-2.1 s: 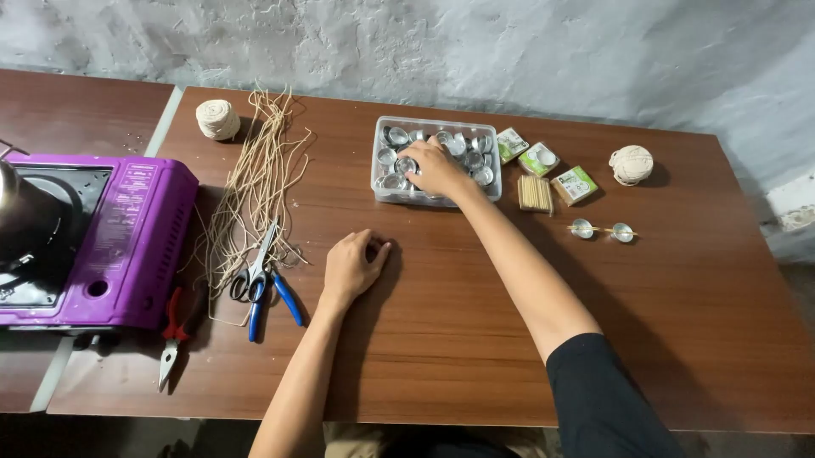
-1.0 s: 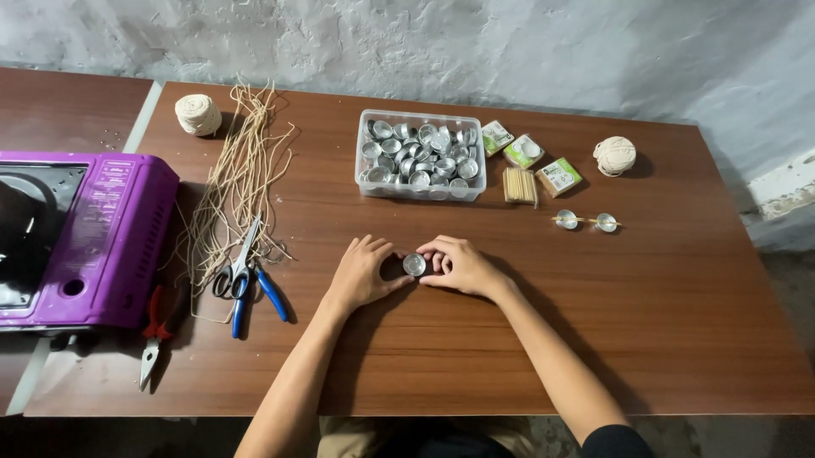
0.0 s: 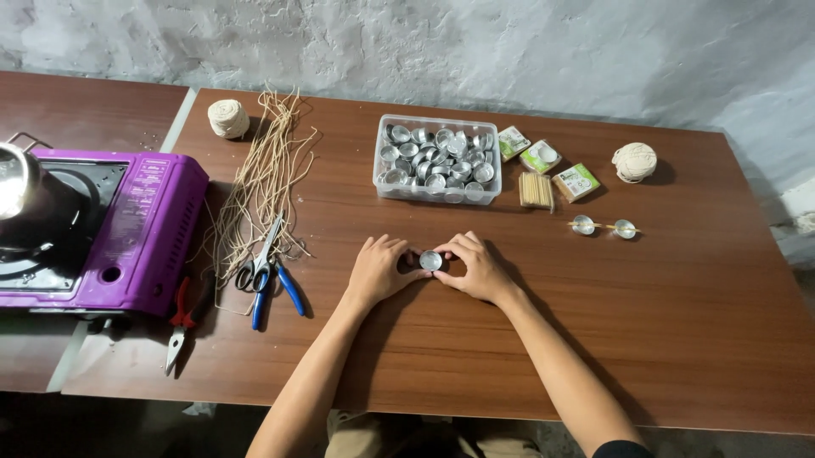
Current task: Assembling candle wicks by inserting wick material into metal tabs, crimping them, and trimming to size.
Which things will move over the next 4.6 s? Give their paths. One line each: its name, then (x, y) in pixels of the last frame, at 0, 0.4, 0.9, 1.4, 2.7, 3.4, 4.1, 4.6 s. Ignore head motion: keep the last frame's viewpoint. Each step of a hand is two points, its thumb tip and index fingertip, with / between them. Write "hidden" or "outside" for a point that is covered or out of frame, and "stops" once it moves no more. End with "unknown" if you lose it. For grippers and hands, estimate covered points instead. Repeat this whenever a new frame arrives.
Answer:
left hand: (426, 277)/(415, 257) (428, 277)/(415, 255) (429, 273)/(422, 241) (429, 274)/(423, 247) (420, 290)/(414, 243) (290, 256)/(279, 242) (288, 244)/(284, 240) (309, 262)/(305, 255)

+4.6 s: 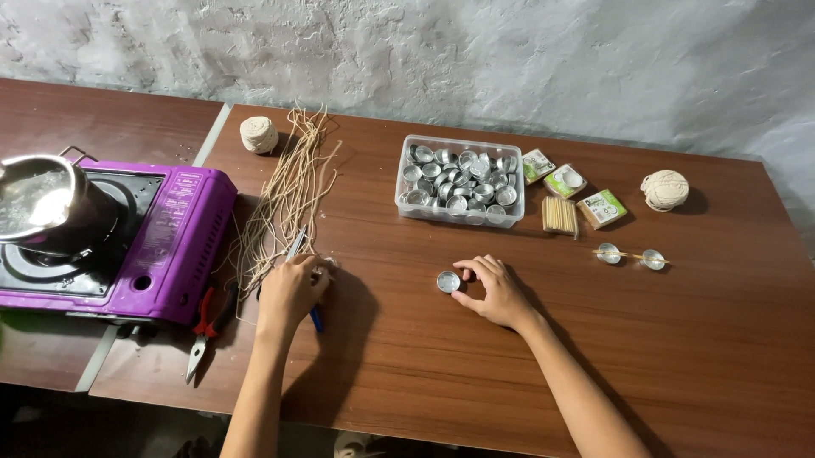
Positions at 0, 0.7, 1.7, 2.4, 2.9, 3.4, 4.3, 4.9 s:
coil of thin wire: (326, 263) (337, 264) (366, 243) (447, 276) (444, 282) (436, 270) (444, 281) (446, 286)
left hand: (327, 277)/(324, 269) (330, 279)/(330, 269) (351, 238)/(361, 235) (440, 268)/(444, 270) (442, 276)/(444, 272) (434, 264)/(430, 266) (440, 275)/(442, 279) (442, 279)/(441, 282)
right hand: (454, 295)/(455, 267) (455, 296)/(456, 268) (456, 286)/(461, 258) (461, 273)/(457, 273) (462, 277)/(460, 280) (461, 287)/(463, 288) (464, 277)/(459, 275) (463, 277)/(466, 281)

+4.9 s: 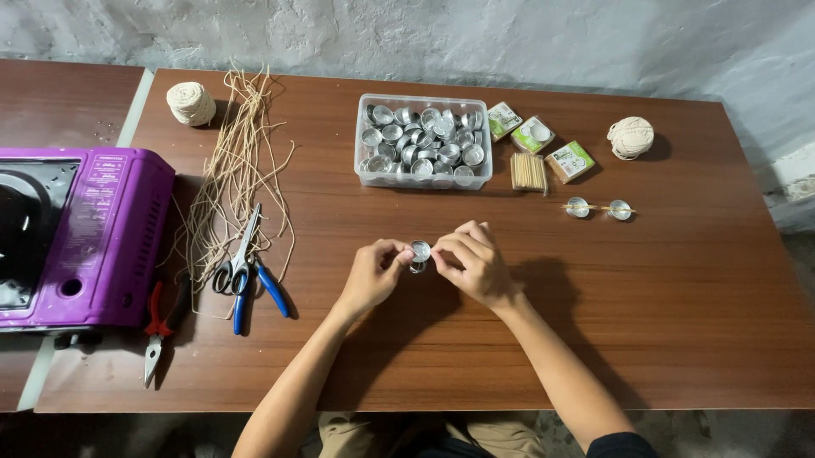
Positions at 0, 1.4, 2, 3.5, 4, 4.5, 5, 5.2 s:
coil of thin wire: (416, 262) (411, 252) (406, 255) (405, 252) (407, 256) (411, 261) (406, 257) (401, 254)
right hand: (434, 249)/(437, 254) (432, 245)/(429, 248) (424, 262)/(422, 262) (425, 257)/(424, 260) (423, 260)/(418, 262) (430, 264)/(429, 267) (426, 267)/(421, 270) (426, 267)/(420, 270)

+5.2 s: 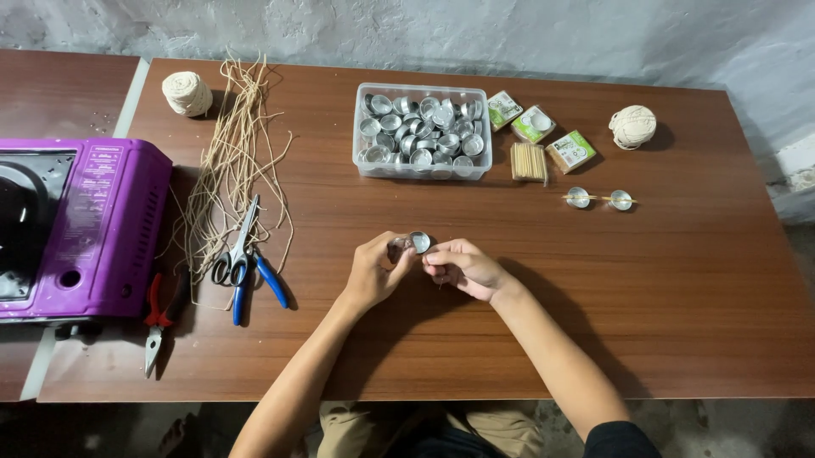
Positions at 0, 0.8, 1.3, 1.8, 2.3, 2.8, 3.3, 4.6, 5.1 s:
coil of thin wire: (401, 246) (398, 236) (394, 234) (391, 236) (215, 301) (181, 301) (244, 246) (390, 213) (388, 214)
blue-handled cutters: (253, 277) (253, 277) (253, 277) (253, 277) (253, 277) (261, 284) (361, 277) (430, 252) (426, 252)
left hand: (413, 250)/(409, 250) (417, 240)/(414, 244) (413, 238)/(412, 239) (404, 244)/(398, 238) (211, 292)/(213, 297) (189, 294)/(185, 293) (264, 241)/(257, 241) (407, 212)/(400, 212) (403, 213)/(398, 213)
right hand: (427, 258)/(421, 262) (437, 253)/(436, 257) (447, 250)/(448, 256) (443, 246)/(441, 250) (323, 307)/(312, 289) (255, 328)/(253, 302) (372, 285)/(339, 274) (427, 261)/(413, 236) (423, 268)/(412, 258)

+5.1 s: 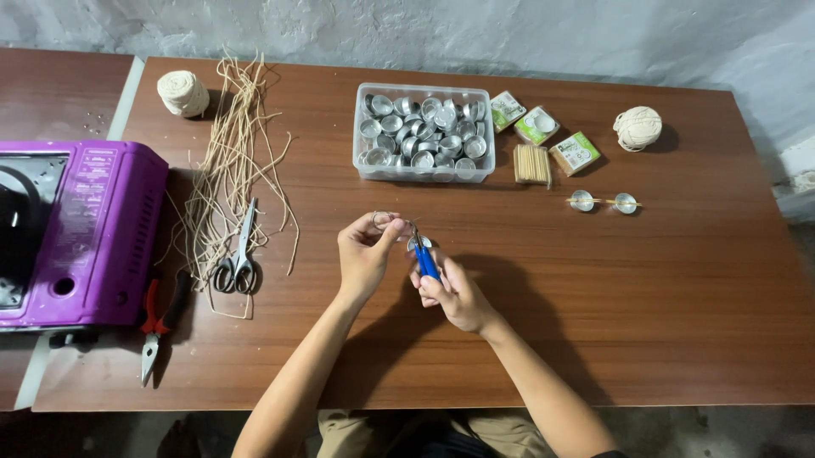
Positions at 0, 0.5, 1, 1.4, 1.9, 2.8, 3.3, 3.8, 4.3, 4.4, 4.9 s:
coil of thin wire: (387, 221) (395, 228) (400, 231) (404, 237) stops
blue-handled cutters: (425, 261) (430, 266) (436, 271) stops
left hand: (403, 221)/(397, 220) (408, 228)/(403, 229) (417, 232)/(410, 232) (420, 234)/(418, 242) (410, 235)/(413, 243) (417, 236)/(417, 247) stops
right hand: (422, 278)/(411, 267) (420, 280)/(417, 277) (419, 281)/(417, 284) (424, 275)/(430, 280) (421, 279)/(427, 286) stops

